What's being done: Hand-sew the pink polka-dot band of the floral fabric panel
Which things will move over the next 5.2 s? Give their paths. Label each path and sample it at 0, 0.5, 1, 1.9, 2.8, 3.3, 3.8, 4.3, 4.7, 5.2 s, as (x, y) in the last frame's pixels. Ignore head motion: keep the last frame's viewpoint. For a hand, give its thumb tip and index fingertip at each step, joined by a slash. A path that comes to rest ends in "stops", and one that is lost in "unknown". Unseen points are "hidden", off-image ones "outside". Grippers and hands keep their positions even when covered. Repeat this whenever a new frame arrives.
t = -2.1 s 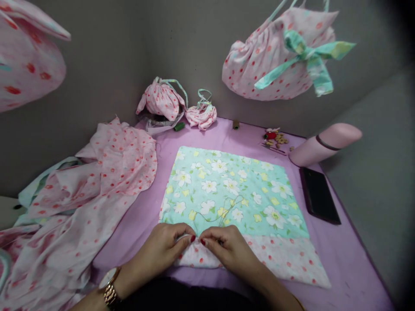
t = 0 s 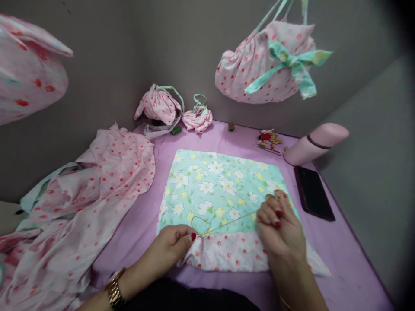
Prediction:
sewing needle with green thread: (278, 194) (395, 233) (306, 232) (198, 231) (198, 238) (195, 235) (196, 233) (192, 234) stops
left hand: (199, 234)/(198, 248) (197, 234)/(198, 246) (196, 234)/(197, 246) (191, 234)/(190, 242) (188, 241)/(188, 226) (191, 234)/(189, 242) (190, 232)/(190, 240) (191, 233)/(190, 241) (191, 233)/(190, 241) (188, 236)/(193, 243)
right hand: (278, 195)/(280, 202) (358, 224)/(376, 229) unknown

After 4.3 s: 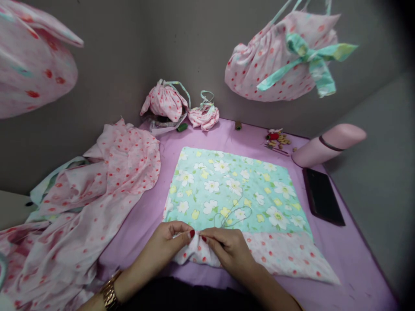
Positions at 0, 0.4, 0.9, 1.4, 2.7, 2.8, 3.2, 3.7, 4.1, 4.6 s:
sewing needle with green thread: (198, 233) (197, 233) (197, 234) (197, 236) (200, 239) (200, 239) (200, 241) (201, 241) (201, 243) (203, 239)
left hand: (197, 232)/(196, 240) (197, 232)/(196, 240) (194, 234)/(198, 242) (193, 236)/(195, 245) (200, 241)/(200, 248) (201, 241)/(200, 249) (202, 243)/(200, 250) (201, 243)/(200, 250) (201, 245)/(200, 252) (200, 240)/(199, 248)
right hand: (206, 238)/(194, 236) (206, 239)/(193, 237) (204, 239)/(195, 229) (205, 241)/(198, 242) (203, 242)/(199, 248) (204, 242)/(198, 247) (205, 244)/(199, 249) (207, 242)/(202, 249) (204, 245)/(205, 254) (208, 239)/(205, 238)

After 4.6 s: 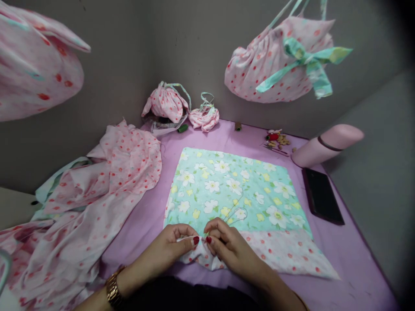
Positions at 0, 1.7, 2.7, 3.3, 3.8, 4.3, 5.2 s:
sewing needle with green thread: (204, 237) (368, 219) (209, 229) (200, 234) stops
left hand: (201, 238)/(200, 246) (203, 242)/(204, 249) (198, 232)/(194, 239) stops
right hand: (209, 237)/(206, 237) (285, 197)/(281, 201) (210, 230)/(209, 238) (206, 235)/(202, 241) (206, 238)/(199, 241) (205, 238)/(195, 233) (206, 239)/(195, 239)

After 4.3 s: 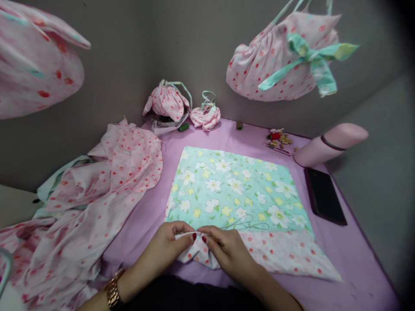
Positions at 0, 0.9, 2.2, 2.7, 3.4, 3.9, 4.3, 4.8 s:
sewing needle with green thread: (198, 232) (199, 234) (202, 239) (201, 238) (198, 233) (253, 200) (331, 214) (380, 228)
right hand: (205, 237)/(196, 232) (207, 238)/(196, 238) (205, 240)/(204, 247) (202, 239)/(205, 247) (202, 238)/(196, 237) (247, 202)/(248, 206) (317, 210)/(325, 213) (345, 217)/(358, 221)

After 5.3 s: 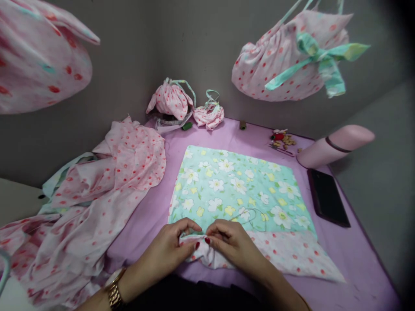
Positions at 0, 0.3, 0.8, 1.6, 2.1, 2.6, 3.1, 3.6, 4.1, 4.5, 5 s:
sewing needle with green thread: (206, 237) (203, 240) (202, 233) (201, 233) (200, 233) (201, 234) (201, 234) (202, 234) (203, 236) (204, 239) (222, 195)
left hand: (198, 243)/(203, 235) (199, 244)/(201, 227) (200, 234)/(200, 243) (199, 232)/(199, 238) (199, 232)/(201, 239) (196, 234)/(199, 240) (196, 234)/(198, 240) (196, 234)/(199, 242) (201, 237)/(203, 244) (205, 241)/(203, 248) (221, 194)/(218, 199)
right hand: (205, 239)/(204, 238) (203, 240)/(205, 248) (206, 232)/(206, 238) (209, 236)/(198, 237) (208, 236)/(198, 238) (207, 238)/(199, 242) (207, 238)/(198, 241) (206, 239)/(202, 244) (207, 239)/(203, 245) (207, 241)/(205, 248) (225, 199)/(221, 201)

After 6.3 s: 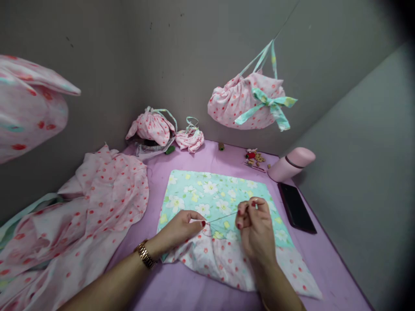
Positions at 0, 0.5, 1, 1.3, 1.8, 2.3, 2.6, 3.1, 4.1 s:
sewing needle with green thread: (254, 202) (359, 215) (225, 209) (207, 224) (212, 217) (205, 224) stops
right hand: (250, 203)/(253, 206) (348, 217)/(362, 219) (231, 210)/(229, 203) (207, 225)/(213, 234) (213, 217)/(213, 224) (209, 225)/(203, 229) (209, 226)/(202, 229) (207, 229)/(201, 224) (207, 231)/(203, 235)

